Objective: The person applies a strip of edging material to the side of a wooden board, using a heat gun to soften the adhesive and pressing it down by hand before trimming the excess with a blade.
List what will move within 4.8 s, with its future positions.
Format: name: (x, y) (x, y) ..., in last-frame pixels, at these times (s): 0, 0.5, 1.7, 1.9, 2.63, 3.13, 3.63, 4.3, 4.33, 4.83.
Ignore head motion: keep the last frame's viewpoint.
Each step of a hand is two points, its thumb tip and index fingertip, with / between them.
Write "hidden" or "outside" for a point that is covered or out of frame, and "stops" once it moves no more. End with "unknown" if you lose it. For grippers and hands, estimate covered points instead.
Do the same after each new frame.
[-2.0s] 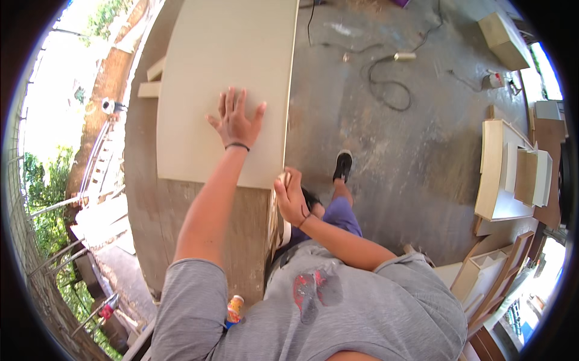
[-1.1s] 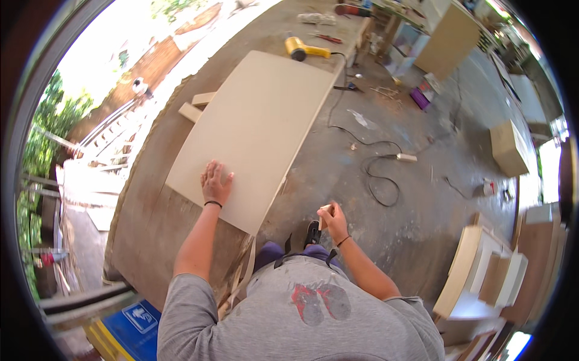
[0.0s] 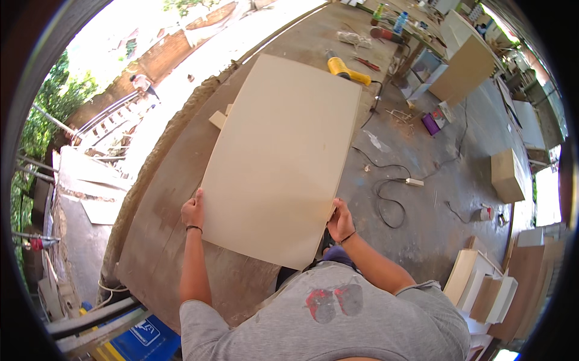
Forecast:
cream laminated wooden board: (280, 153) (278, 141) (275, 157) (278, 160) (327, 133) (322, 136) stops
small square wooden block: (331, 210) (324, 115) (324, 124) stops
long cream edging strip: (287, 287) (287, 287) (287, 287) (362, 177) (344, 201) (343, 196) (329, 202) (329, 206) (328, 207) (329, 213)
left hand: (200, 189)/(198, 211) (241, 225)/(253, 226) (289, 227)/(292, 223) (291, 224)/(287, 228) (365, 146)/(367, 137) (369, 137)/(361, 136) stops
right hand: (335, 199)/(332, 201) (321, 115)/(320, 116) (340, 116)/(341, 102) (369, 133)/(364, 135) (370, 144)/(365, 142) (370, 143)/(363, 142) (366, 146)/(360, 151) (365, 147)/(362, 154) (365, 147)/(362, 154) (366, 153)/(362, 161)

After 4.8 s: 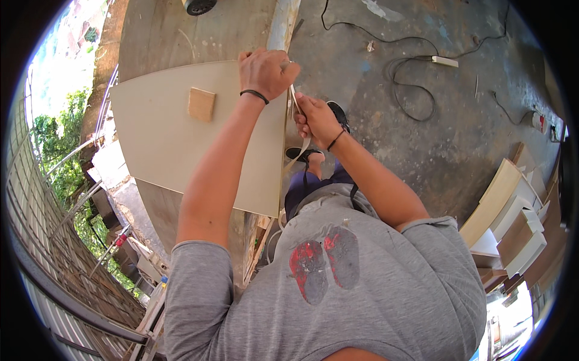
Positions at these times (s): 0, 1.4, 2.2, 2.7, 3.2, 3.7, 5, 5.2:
long cream edging strip: (305, 143) (311, 136) (310, 121) (305, 117) (296, 127) (288, 127) (289, 157) (317, 160)
left hand: (291, 66)/(283, 67) (295, 63)/(284, 68) (293, 65)/(284, 68) (291, 65)/(282, 67) (295, 56)/(284, 54) (298, 52)/(286, 52) (301, 42)/(282, 40) (301, 42)/(283, 40)
right hand: (297, 93)/(294, 109) (300, 99)/(308, 73) (295, 88)/(292, 86) (313, 97)/(296, 107) (301, 112)/(290, 116) (294, 110)/(285, 117) (299, 157)/(290, 158) (322, 160)/(312, 158)

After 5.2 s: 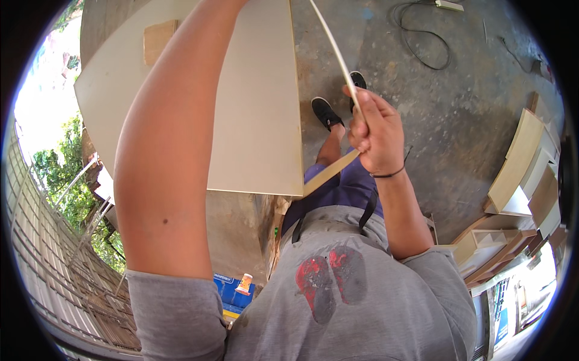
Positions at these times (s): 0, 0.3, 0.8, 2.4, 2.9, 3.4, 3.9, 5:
long cream edging strip: (351, 88) (304, 90) (295, 92) (295, 151) (301, 158) (297, 158) (291, 115) hidden
right hand: (353, 95)/(337, 96) (313, 97)/(297, 102) (302, 97)/(289, 104) (305, 169)/(287, 188) (304, 173)/(281, 189) (298, 132)/(280, 142) (286, 15)/(268, 30) (317, 121)/(292, 84)

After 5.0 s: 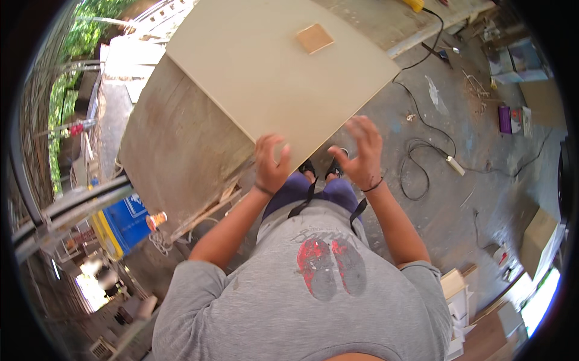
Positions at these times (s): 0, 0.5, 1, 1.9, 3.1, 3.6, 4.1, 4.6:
long cream edging strip: hidden (244, 216) (238, 219) (245, 220) (228, 220) (231, 226) (234, 226) (246, 214)
red utility knife: hidden outside outside outside (296, 174) (305, 172) (306, 174) (311, 175)
left hand: (291, 148)/(285, 137) (297, 180)/(295, 179) (298, 177)/(302, 177) (291, 178)/(297, 181) (311, 180)/(310, 186) (317, 179)/(315, 187) stops
right hand: (335, 149)/(344, 123) (305, 170)/(298, 171) (321, 122)/(311, 113) outside (295, 187)/(294, 172) (301, 185)/(305, 170) (302, 183)/(307, 181) (301, 189)/(304, 177)

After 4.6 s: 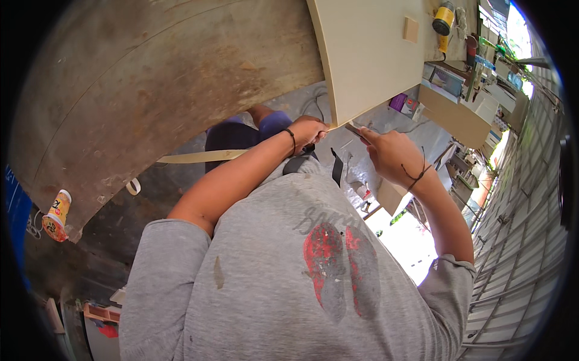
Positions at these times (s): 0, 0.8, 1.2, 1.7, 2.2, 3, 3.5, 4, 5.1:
long cream edging strip: (199, 157) (195, 165) (189, 167) (191, 177) (201, 203) (215, 158) (214, 170) (216, 175) (188, 177)
red utility knife: (356, 133) (338, 125) (346, 134) (353, 126) (361, 133) (361, 151) (357, 149) (353, 146) (334, 124)
left hand: (328, 128)/(322, 135) (331, 127)/(329, 134) (330, 125)/(327, 133) (328, 130)/(316, 127) (314, 123)/(307, 122) (309, 115)/(302, 118) (308, 114)/(302, 114) (310, 114)/(304, 114) (238, 116)/(239, 116)
right hand: (378, 153)/(363, 137) (355, 137)/(347, 128) (362, 149)/(358, 141) (344, 127)/(349, 113) (327, 117)/(335, 108) (335, 138)/(333, 126) (333, 137)/(332, 127) (331, 137)/(331, 125) (325, 122)/(323, 112)

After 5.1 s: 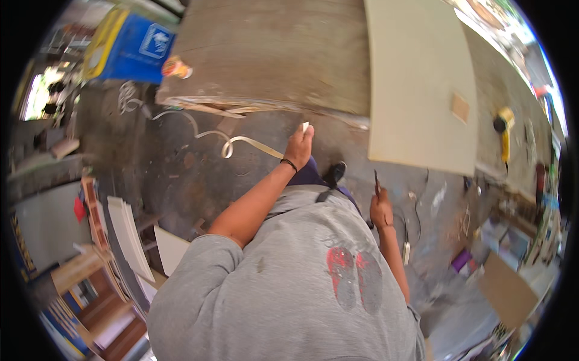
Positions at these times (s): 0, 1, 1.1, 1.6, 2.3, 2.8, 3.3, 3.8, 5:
long cream edging strip: (249, 142) (176, 120) (178, 126) (176, 125) (180, 122) (182, 114) (188, 122) stops
red utility knife: (377, 185) (307, 107) (303, 104) (295, 99) (287, 101) (268, 58) (242, 55) stops
yellow heat gun: (504, 125) (504, 125) (504, 125) (504, 125) (504, 125) (504, 125) (504, 125) (497, 120) (483, 213)
left hand: (307, 127)/(308, 133) (192, 111)/(193, 111) (190, 111)/(192, 113) (191, 112)/(191, 114) (186, 106)/(184, 109) (190, 115)/(174, 115) (274, 115)/(271, 103) (340, 156)/(340, 153) (347, 135)/(343, 137)
right hand: (375, 196)/(378, 188) (328, 126)/(328, 115) (325, 123)/(325, 112) (319, 120)/(318, 108) (305, 120)/(308, 109) (265, 81)/(276, 66) (381, 82)/(380, 71) (494, 147)/(503, 141) (468, 225)/(469, 220)

